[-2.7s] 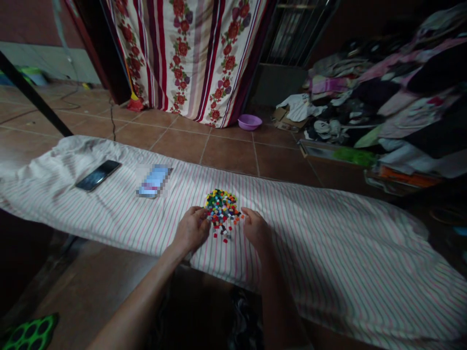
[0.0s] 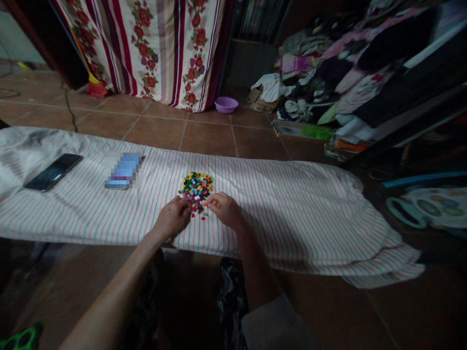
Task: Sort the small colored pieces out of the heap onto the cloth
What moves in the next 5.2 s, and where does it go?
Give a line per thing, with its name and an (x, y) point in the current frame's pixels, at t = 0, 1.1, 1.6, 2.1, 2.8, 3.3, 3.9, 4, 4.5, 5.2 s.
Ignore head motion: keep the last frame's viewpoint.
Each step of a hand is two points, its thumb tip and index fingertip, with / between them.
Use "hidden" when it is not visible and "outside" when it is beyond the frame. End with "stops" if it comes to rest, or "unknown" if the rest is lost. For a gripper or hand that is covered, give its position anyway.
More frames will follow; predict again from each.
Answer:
small tan piece: hidden hidden hidden (205, 205) (241, 186) (235, 167) stops
left hand: (188, 208)/(191, 208) (188, 212)/(189, 215) (188, 212)/(189, 216) (190, 210)/(190, 217) (188, 215)/(190, 217) (186, 217)/(189, 217) (188, 216)/(190, 217) (187, 215)/(190, 216) (189, 210)/(189, 216) (179, 203)/(184, 202)
right hand: (211, 204)/(208, 206) (206, 212)/(205, 215) (204, 217)/(203, 217) (205, 210)/(205, 210) (238, 187)/(239, 188) (236, 169)/(234, 168) (237, 175)/(235, 171) (233, 183)/(232, 177) (214, 202)/(208, 200) (210, 202)/(208, 202)

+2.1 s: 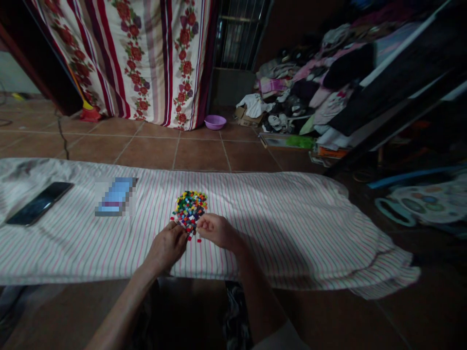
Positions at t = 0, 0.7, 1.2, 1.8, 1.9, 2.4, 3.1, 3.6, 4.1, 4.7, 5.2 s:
small tan piece: (199, 225) (234, 201) (227, 182) stops
left hand: (184, 231)/(185, 238) (182, 237)/(185, 238) (180, 239)/(183, 239) (182, 238)/(185, 239) (182, 237)/(184, 238) (183, 232)/(184, 237) (173, 224)/(178, 223) (174, 220)/(176, 214) (166, 227)/(160, 215) stops
right hand: (199, 230)/(200, 230) (231, 202)/(232, 203) (228, 183)/(226, 183) (229, 190)/(227, 186) (226, 198)/(225, 193) (209, 220)/(202, 218) (205, 220)/(202, 220) (203, 219)/(199, 217) (202, 220)/(198, 217) (204, 221)/(202, 222) (203, 225)/(200, 222)

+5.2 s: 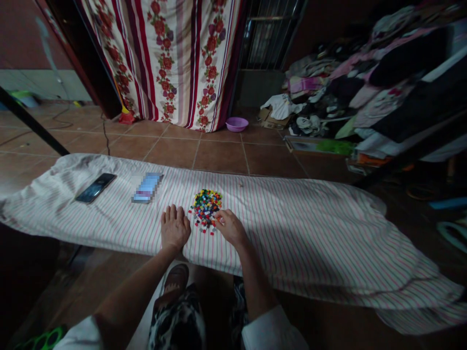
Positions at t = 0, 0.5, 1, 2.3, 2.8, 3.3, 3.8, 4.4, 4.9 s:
small orange piece: hidden hidden hidden hidden hidden hidden hidden (226, 206) (265, 192)
right hand: (217, 221)/(215, 219) (220, 217)/(219, 216) (227, 211)/(226, 208) (242, 209)/(239, 206) (226, 209)/(223, 206) (221, 211)/(217, 208) (218, 211)/(214, 209) (227, 207)/(227, 208) (265, 192)/(264, 192)

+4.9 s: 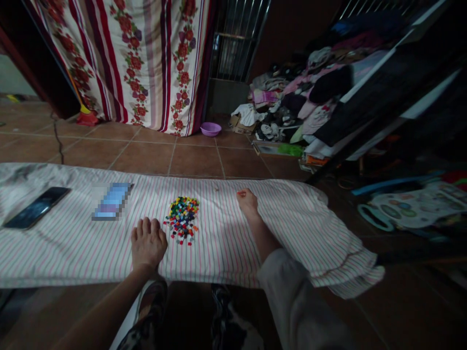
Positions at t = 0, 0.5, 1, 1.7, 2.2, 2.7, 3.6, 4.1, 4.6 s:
right hand: (239, 194)/(238, 194) (233, 190)/(232, 190) (233, 191)/(235, 190) (219, 191)/(218, 191) (230, 189)/(229, 187) (232, 192)/(232, 193) (233, 194)/(232, 194) (233, 193)/(233, 192) (211, 206)/(207, 206)

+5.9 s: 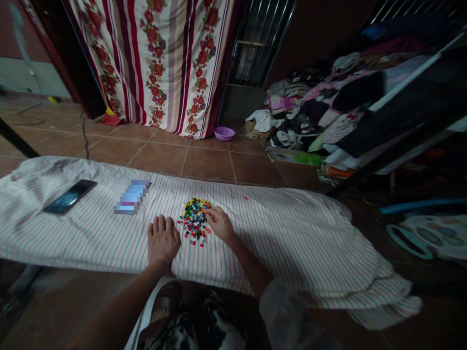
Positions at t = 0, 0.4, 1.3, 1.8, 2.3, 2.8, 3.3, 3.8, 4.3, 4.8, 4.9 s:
small tan piece: hidden (235, 207) (263, 200) (257, 197) (226, 197) stops
right hand: (208, 216)/(202, 213) (237, 210)/(233, 207) (263, 201)/(260, 199) (256, 198)/(253, 195) (225, 200)/(222, 199) (230, 198)/(229, 196) (229, 197)/(229, 196) (220, 205)/(217, 202) (209, 211)/(205, 209) (215, 212)/(209, 209) (216, 211)/(210, 209)

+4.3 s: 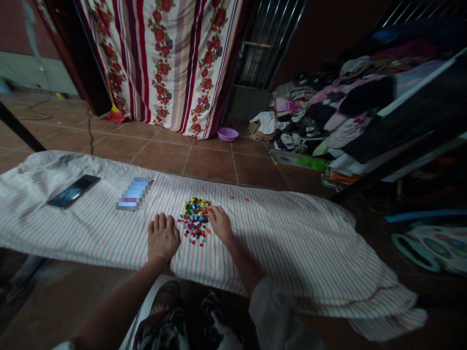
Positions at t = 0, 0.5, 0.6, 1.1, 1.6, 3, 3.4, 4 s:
right hand: (210, 211)/(206, 209) (216, 212)/(210, 209) (217, 212)/(211, 209) (219, 210)/(216, 206) (215, 213)/(211, 208) unknown

